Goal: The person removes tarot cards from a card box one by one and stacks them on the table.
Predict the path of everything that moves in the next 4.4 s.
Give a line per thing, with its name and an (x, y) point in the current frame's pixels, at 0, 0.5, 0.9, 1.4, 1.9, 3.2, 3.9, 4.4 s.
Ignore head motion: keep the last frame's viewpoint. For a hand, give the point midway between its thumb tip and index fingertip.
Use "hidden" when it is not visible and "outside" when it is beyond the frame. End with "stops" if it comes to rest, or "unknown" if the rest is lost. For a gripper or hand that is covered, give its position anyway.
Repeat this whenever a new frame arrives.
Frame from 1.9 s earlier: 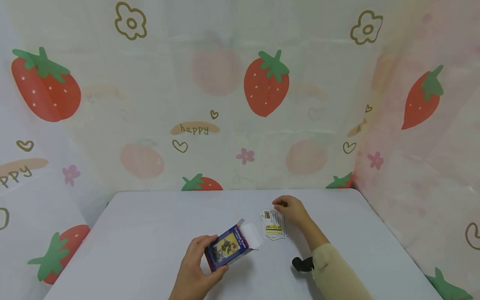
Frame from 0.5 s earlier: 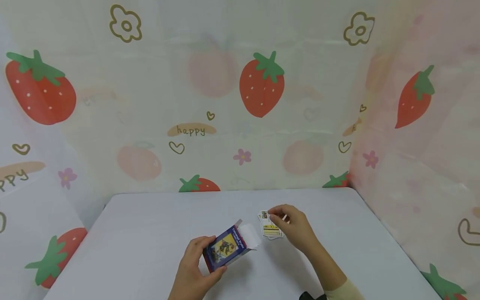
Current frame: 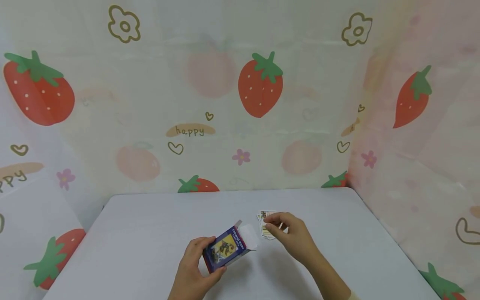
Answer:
right hand: (261, 218) (257, 226) (251, 232) (246, 237) (245, 239) (250, 234) (255, 229) (259, 226)

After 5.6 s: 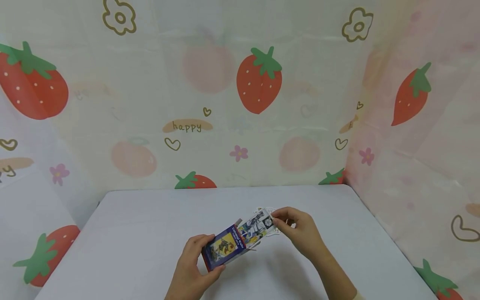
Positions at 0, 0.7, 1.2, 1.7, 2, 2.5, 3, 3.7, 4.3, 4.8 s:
illustrated tarot card: (257, 227) (261, 224) (265, 220) (268, 213) (268, 210) (267, 206) (266, 208) (266, 213) (268, 216) (268, 219)
right hand: (268, 214) (272, 210) (276, 205) (277, 198) (277, 193) (270, 188) (266, 189) (265, 194) (266, 197) (265, 200)

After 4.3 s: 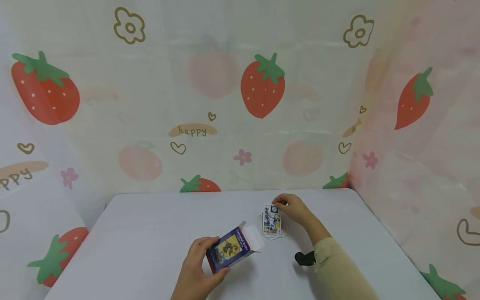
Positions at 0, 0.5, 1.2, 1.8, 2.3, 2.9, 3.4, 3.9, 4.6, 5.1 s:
right hand: (270, 201) (269, 203) (268, 205) (268, 206) (269, 204) (271, 205) (270, 213) (277, 219) (290, 229) (297, 233)

